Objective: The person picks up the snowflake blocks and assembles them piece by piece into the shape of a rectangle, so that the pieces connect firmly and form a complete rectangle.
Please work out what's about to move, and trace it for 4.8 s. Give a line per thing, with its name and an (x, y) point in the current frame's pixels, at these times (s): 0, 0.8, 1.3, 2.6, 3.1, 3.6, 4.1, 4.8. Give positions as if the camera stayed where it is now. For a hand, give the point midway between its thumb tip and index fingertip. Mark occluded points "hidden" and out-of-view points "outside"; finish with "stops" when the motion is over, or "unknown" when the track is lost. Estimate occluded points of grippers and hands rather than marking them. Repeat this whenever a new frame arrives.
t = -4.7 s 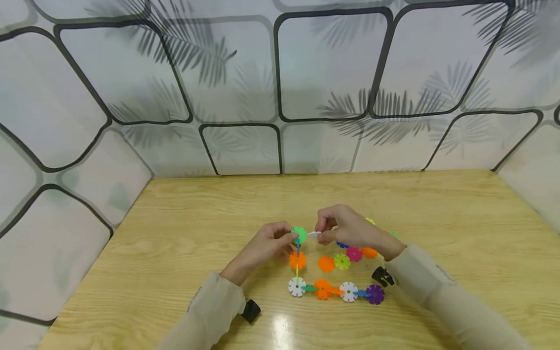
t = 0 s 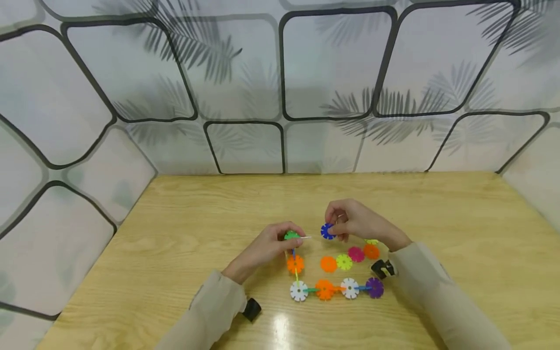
dark blue snowflake block: (328, 231) (322, 237) (321, 234) (318, 238) (313, 234) stops
right hand: (328, 229) (322, 233) (320, 231) (320, 233) (332, 242) (330, 248) (326, 263) (331, 255)

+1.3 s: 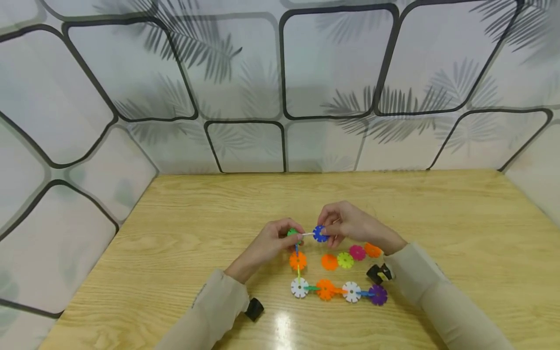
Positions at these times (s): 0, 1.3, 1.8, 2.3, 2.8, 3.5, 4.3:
multicolored snowflake block chain: (299, 287) (298, 290) (292, 286) (292, 289) (291, 289) (290, 287) (285, 287)
white snowflake block: (307, 234) (306, 237) (303, 233) (302, 237) (300, 236) (299, 234) (295, 234)
dark blue snowflake block: (321, 233) (319, 237) (313, 233) (313, 237) (311, 236) (310, 235) (306, 234)
orange snowflake block: (330, 262) (330, 262) (330, 262) (330, 262) (330, 262) (333, 256) (333, 238)
right hand: (320, 230) (321, 232) (333, 241) (330, 248) (326, 262) (332, 255) (335, 237)

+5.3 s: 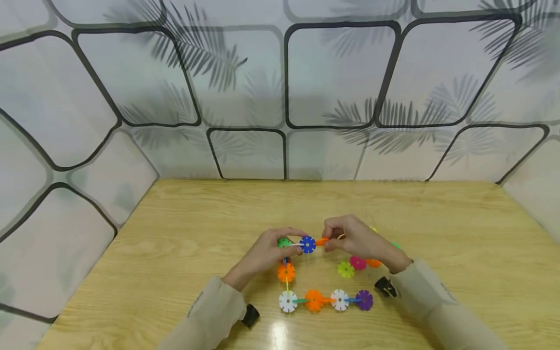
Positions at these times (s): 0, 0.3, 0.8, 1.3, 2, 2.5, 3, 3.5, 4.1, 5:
yellow snowflake block: (346, 269) (346, 269) (346, 269) (346, 269) (346, 269) (346, 269) (346, 269) (345, 270) (343, 267) (331, 251)
right hand: (325, 246) (323, 248) (325, 248) (324, 249) (338, 252) (339, 253) (336, 255) (343, 268) (344, 267) (330, 247)

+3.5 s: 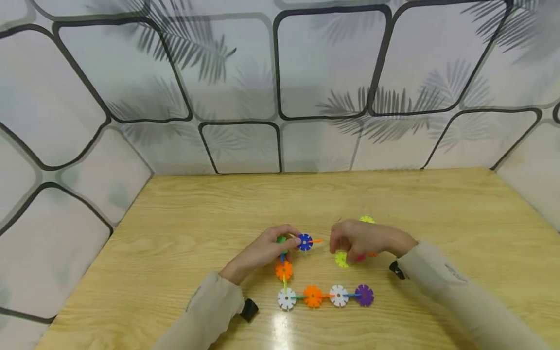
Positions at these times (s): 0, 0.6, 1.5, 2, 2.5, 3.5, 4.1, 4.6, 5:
multicolored snowflake block chain: (286, 298) (286, 298) (286, 303) (285, 305) (287, 307) (287, 309) (290, 309) (288, 298) (291, 291)
yellow snowflake block: (342, 260) (341, 257) (329, 242) (324, 240) (320, 241) (320, 243) (320, 237) (325, 235) (329, 231)
left hand: (301, 238) (300, 238) (304, 241) (304, 244) (304, 244) (306, 245) (311, 241) (316, 237) (320, 233)
right hand: (340, 258) (341, 257) (327, 237) (324, 236) (320, 236) (320, 239) (323, 229) (359, 213) (371, 211)

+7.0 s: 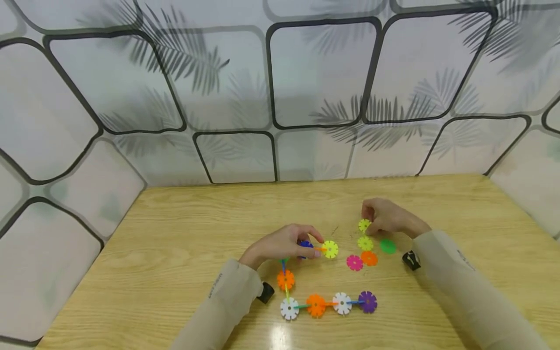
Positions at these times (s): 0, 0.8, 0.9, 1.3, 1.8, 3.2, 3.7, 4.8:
orange snowflake block: (321, 250) (319, 244) (320, 245) (319, 243) (316, 240) (315, 237) (316, 240) hidden
yellow snowflake block: (365, 226) (359, 222) (357, 227) (346, 236) (339, 237) (339, 235) (337, 237) (331, 246)
right hand: (365, 227) (360, 219) (356, 223) (349, 233) (344, 237) (341, 237) (339, 238) (362, 227)

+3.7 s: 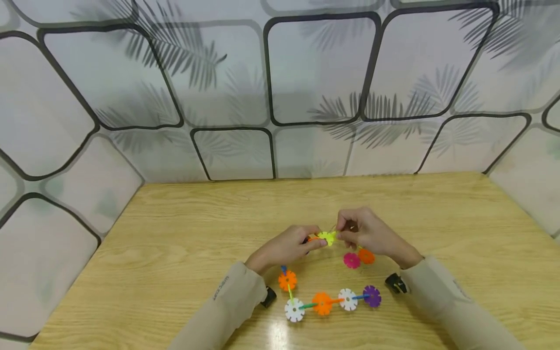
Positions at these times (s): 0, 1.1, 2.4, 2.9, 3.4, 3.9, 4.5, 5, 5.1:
yellow snowflake block: (326, 238) (318, 247) (315, 242) (313, 243) (313, 243) (313, 240) (318, 239) (314, 236) (314, 235)
yellow snowflake block: (335, 234) (328, 244) (326, 237) (324, 237) (325, 238) (324, 236) (327, 235) (323, 231) (323, 230)
yellow snowflake block: (363, 241) (363, 241) (362, 235) (349, 229) (338, 232) (333, 233) (335, 228) stops
left hand: (324, 244) (320, 242) (321, 241) (318, 241) (321, 241) (319, 238) (323, 236) (320, 232) (319, 232)
right hand: (337, 236) (360, 224) (360, 237) (349, 226) (339, 228) stops

